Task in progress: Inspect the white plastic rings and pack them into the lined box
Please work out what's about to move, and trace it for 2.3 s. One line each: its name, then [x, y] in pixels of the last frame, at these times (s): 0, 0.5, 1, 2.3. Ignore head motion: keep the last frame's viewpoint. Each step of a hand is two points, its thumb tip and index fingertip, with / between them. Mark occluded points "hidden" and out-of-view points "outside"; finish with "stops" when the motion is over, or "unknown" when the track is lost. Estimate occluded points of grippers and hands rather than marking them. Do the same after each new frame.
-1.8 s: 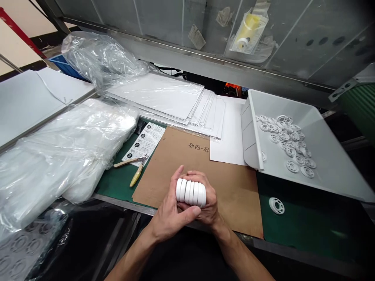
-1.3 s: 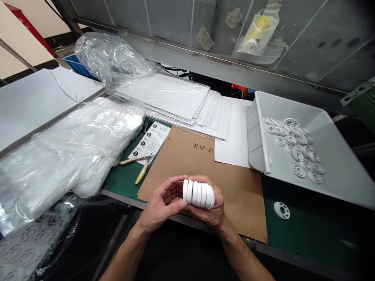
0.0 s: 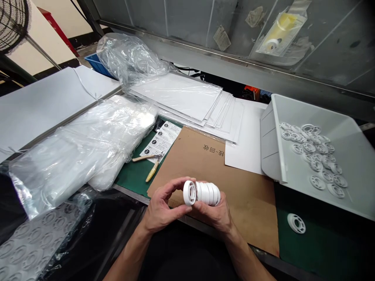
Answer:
stack of white plastic rings: [207, 194] [211, 193] [215, 197] [208, 188]
white plastic ring: [189, 193] [192, 201] [192, 200] [189, 194]
left hand: [191, 208]/[190, 180] [189, 208]/[193, 190] [189, 207]/[190, 189] [184, 203]/[187, 187]
right hand: [193, 205]/[194, 187] [197, 208]/[197, 185] [197, 215]/[202, 189] [196, 194]/[198, 184]

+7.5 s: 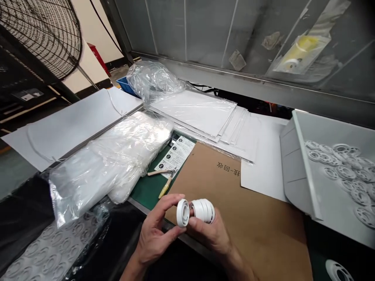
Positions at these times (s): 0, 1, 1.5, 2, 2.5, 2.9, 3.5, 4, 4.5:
white plastic ring: [183, 213] [196, 216] [192, 216] [185, 208] [183, 208] [185, 212] [187, 215] [186, 217] [187, 219]
left hand: [183, 226]/[180, 201] [181, 203]/[177, 187] [192, 231]/[195, 204] [190, 220]/[185, 205] [186, 216]/[185, 207] [188, 226]/[188, 207] [185, 218]/[186, 205] [187, 222]/[183, 205] [193, 233]/[187, 208]

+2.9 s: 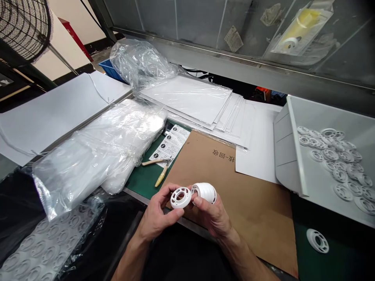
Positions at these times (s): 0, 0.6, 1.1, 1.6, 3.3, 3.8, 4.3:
stack of white plastic rings: [204, 194] [206, 196] [205, 196] [205, 199] hidden hidden [211, 203]
white plastic ring: [180, 197] [182, 200] [181, 202] [183, 204] outside hidden hidden
left hand: [184, 210]/[184, 193] [181, 203]/[181, 191] [182, 207]/[178, 192] [188, 216]/[182, 194] outside outside [202, 220]/[201, 194]
right hand: [195, 200]/[191, 192] [192, 206]/[192, 194] [192, 206]/[192, 197] [192, 212]/[191, 202] unknown

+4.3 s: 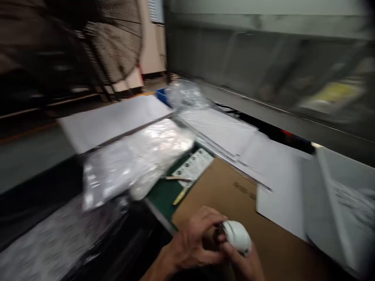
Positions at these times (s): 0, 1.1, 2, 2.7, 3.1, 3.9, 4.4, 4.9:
stack of white plastic rings: [238, 238] [280, 250] [270, 242] [264, 242] [264, 242] [262, 243] [267, 247] [265, 247]
white plastic ring: hidden [253, 244] [258, 243] [257, 246] [250, 239] [241, 239] [238, 237] [233, 234]
left hand: [227, 255]/[229, 224] [239, 242]/[258, 231] [242, 249]/[263, 260] [264, 274]/[259, 234] [260, 263]/[250, 233] [249, 258]/[244, 234] [242, 255]/[241, 232] [232, 243]/[233, 220]
right hand: [225, 242]/[223, 238] [263, 249]/[256, 233] [267, 247]/[252, 232] [262, 246]/[250, 237] [263, 245]/[251, 236] [257, 245]/[247, 234] [255, 249]/[248, 234] [250, 249]/[246, 237]

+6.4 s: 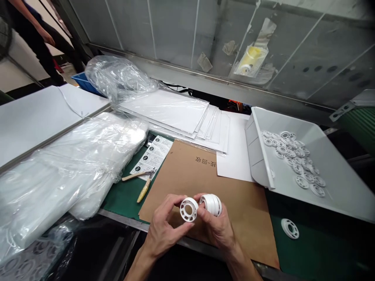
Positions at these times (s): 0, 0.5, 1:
stack of white plastic rings: [212, 205] [206, 204] [200, 208]
white plastic ring: [189, 209] [187, 215] [181, 213]
left hand: [190, 219]/[188, 202] [186, 224]/[186, 205] [189, 226]/[178, 206]
right hand: [198, 211]/[197, 205] [197, 212]/[194, 204] [192, 213]/[187, 207]

